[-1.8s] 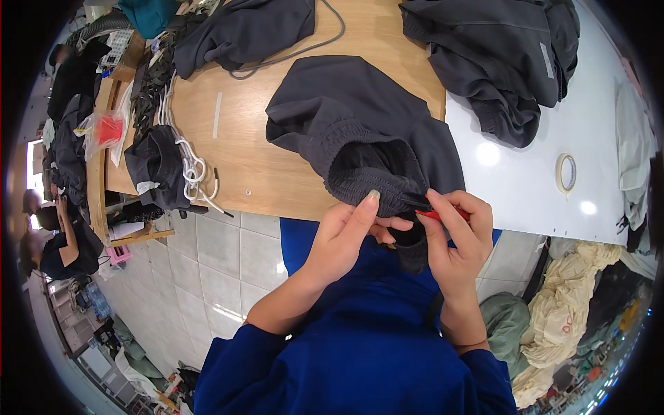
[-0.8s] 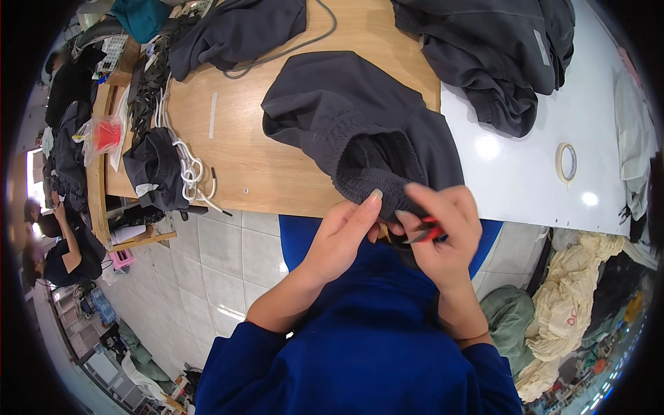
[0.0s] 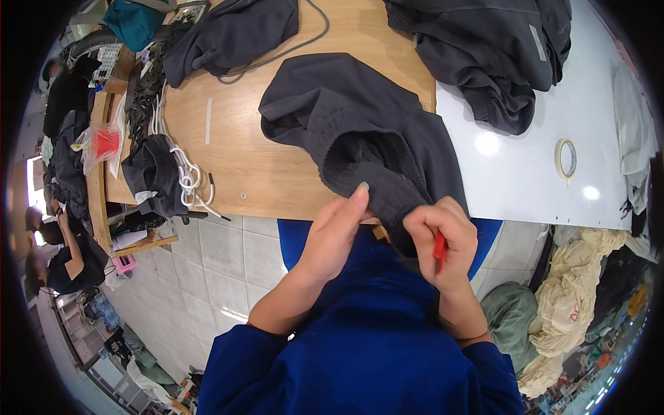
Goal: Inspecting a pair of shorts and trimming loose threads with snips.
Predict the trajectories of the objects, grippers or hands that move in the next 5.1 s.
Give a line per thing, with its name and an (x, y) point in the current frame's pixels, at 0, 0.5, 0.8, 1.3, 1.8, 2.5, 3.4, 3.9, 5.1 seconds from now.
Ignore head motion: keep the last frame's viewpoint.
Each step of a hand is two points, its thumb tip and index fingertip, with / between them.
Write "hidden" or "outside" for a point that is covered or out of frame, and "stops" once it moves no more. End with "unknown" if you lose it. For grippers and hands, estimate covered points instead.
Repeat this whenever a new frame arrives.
dark gray shorts: (363, 135) (366, 136) (364, 137) (365, 143) (356, 147) (347, 163) (334, 170) (347, 151) (341, 154)
red thread snips: (440, 250) (445, 242) (452, 263) (465, 239) (418, 227) (477, 177) (443, 155) (463, 194) (431, 208)
left hand: (359, 188)/(394, 196) (358, 187)/(398, 197) (361, 191)/(399, 196) (345, 190)/(377, 186) (279, 177)/(272, 155) (277, 161)/(307, 148) (228, 157)/(250, 144) (266, 149)/(284, 133) (282, 196)/(314, 166)
right hand: (405, 221)/(413, 214) (410, 218)/(421, 195) (417, 233)/(423, 231) (433, 223)/(440, 203) (392, 217)/(392, 214) (476, 156)/(449, 142) (426, 158)/(400, 148) (437, 173)/(425, 153) (436, 188)/(411, 167)

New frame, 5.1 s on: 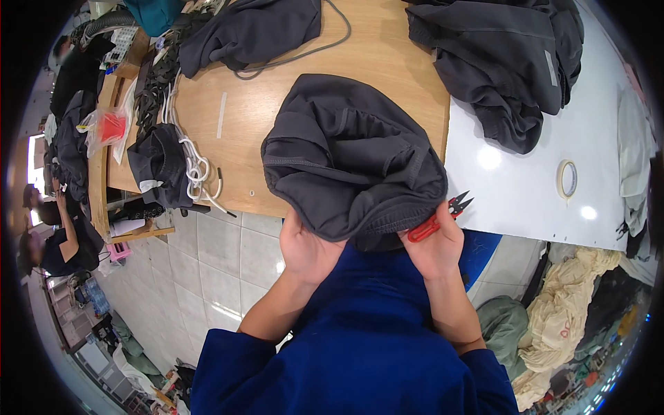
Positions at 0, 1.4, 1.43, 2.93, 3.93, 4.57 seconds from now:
dark gray shorts: (355, 161) (373, 169) (369, 170) (350, 150) (347, 144) (344, 146)
red thread snips: (438, 219) (455, 222) (455, 222) (450, 213) (494, 192) (442, 240)
left hand: (294, 197)/(327, 170) (311, 121)/(330, 136) (299, 120)/(322, 132) (324, 174)/(343, 165) (438, 226)/(440, 207) (393, 171)/(385, 180)
right hand: (444, 199)/(421, 178) (433, 221)/(423, 211) (441, 223)/(428, 213) (428, 206)/(417, 202) (480, 190)/(475, 195) (417, 248)/(435, 221)

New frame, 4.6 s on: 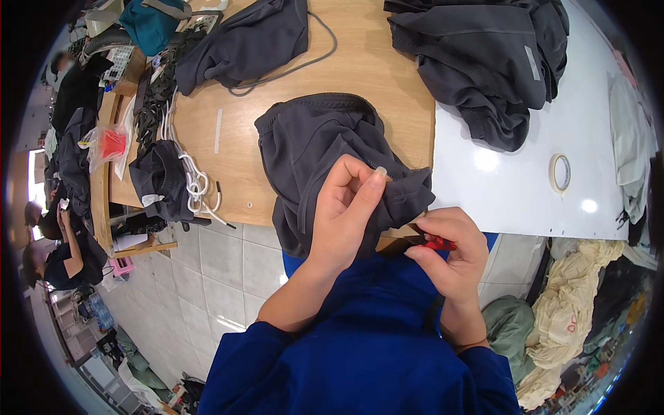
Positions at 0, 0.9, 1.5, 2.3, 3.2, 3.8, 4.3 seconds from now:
dark gray shorts: (332, 156) (332, 161) (333, 163) (335, 164) (337, 169) stops
red thread snips: (431, 241) (430, 234) (427, 230) (422, 227) (422, 235) (421, 235) (446, 242)
left hand: (380, 177)/(372, 185) (388, 201)/(369, 211) (382, 201)/(397, 186) (385, 206)/(402, 192) (387, 213)/(405, 199) (392, 214)/(407, 200) (401, 224)/(405, 183)
right hand: (407, 250)/(423, 222) (408, 242)/(422, 215) (418, 237)/(424, 214) (417, 236)/(424, 217) (419, 242)/(426, 223) (421, 242)/(427, 226) (412, 229)/(418, 215)

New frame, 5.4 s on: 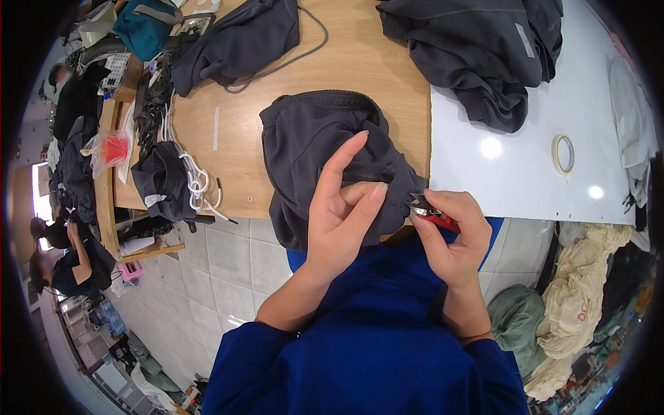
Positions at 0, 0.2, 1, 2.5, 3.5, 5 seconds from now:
dark gray shorts: (324, 156) (324, 157) (336, 162) (335, 161) (334, 163) (345, 166)
red thread snips: (435, 215) (434, 217) (449, 229) (478, 204) (446, 232) (471, 201)
left hand: (377, 193)/(355, 137) (378, 195)/(359, 139) (369, 214)/(379, 206) (391, 212)/(389, 199) (395, 220)/(405, 218) (413, 242)/(409, 234)
right hand: (415, 218)/(427, 197) (417, 218)/(426, 200) (431, 210)/(433, 207) (463, 210)/(480, 176) (427, 227)/(438, 208) (445, 202)/(447, 175)

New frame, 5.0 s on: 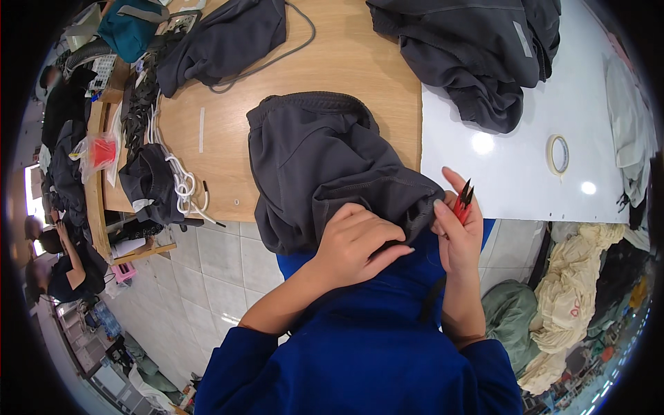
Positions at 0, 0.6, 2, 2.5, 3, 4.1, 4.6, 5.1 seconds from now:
dark gray shorts: (332, 168) (341, 169) (363, 113) (357, 147) (357, 144) (361, 154) (352, 156) (353, 160)
red thread snips: (463, 204) (487, 200) (533, 224) (482, 191) (401, 216) (489, 148) (439, 124) (506, 194)
left hand: (402, 246)/(398, 238) (353, 227)/(347, 218) (188, 157)/(196, 127) (238, 146)/(237, 132) (256, 118)/(268, 115) (258, 75)/(267, 88) (273, 91)/(280, 98) (261, 184)/(237, 137)
right hand: (435, 206)/(437, 178) (464, 195)/(476, 168) (514, 234)/(515, 228) (465, 192)/(455, 173) (403, 216)/(388, 191) (475, 139)/(463, 133) (429, 121)/(436, 111) (491, 198)/(491, 186)

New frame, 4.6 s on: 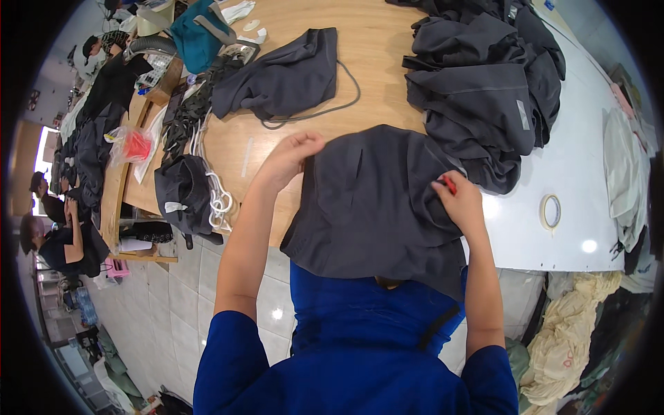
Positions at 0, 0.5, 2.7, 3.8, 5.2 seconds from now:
dark gray shorts: (376, 205) (377, 209) (364, 202) (356, 207) (355, 206)
red thread snips: (449, 185) (502, 246) (408, 297) (445, 268) (446, 266)
left hand: (320, 139)/(323, 146) (298, 216)/(282, 171) (371, 218)/(372, 207) (399, 243)/(401, 230) (402, 255)/(408, 243)
right hand: (441, 182)/(448, 173) (488, 250)/(489, 239) (392, 287)/(390, 276) (427, 272)/(441, 250) (430, 262)/(432, 249)

